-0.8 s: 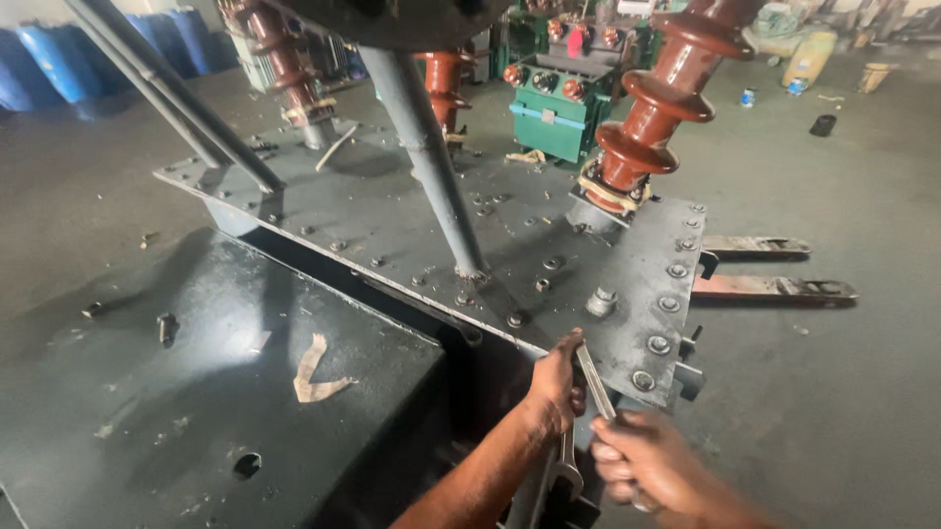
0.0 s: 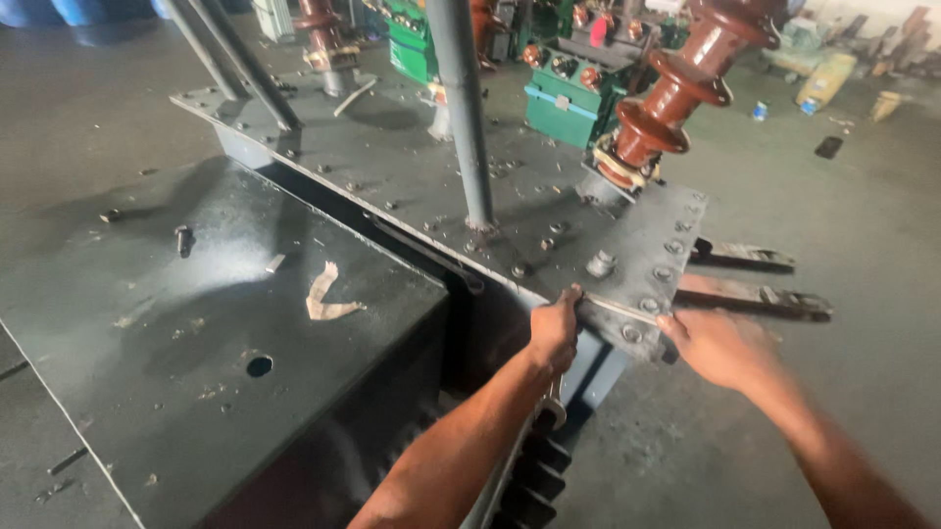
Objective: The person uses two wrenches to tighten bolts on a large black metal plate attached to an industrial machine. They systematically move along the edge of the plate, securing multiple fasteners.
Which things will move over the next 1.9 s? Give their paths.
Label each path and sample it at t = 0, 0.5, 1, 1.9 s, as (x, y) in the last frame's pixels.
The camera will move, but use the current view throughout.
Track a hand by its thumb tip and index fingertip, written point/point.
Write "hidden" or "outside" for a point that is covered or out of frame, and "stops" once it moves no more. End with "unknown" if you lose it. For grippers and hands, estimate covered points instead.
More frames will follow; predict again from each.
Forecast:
silver steel wrench: (635, 313) (641, 317) (640, 330) (403, 320)
steel open-ended wrench: (556, 382) (566, 387) (576, 392) (421, 360)
left hand: (575, 284)/(576, 315) (583, 283)/(588, 304) (589, 286)/(591, 307) (365, 270)/(375, 278)
right hand: (662, 320)/(680, 324) (662, 327)/(682, 343) (661, 345)/(684, 360) (463, 325)/(461, 315)

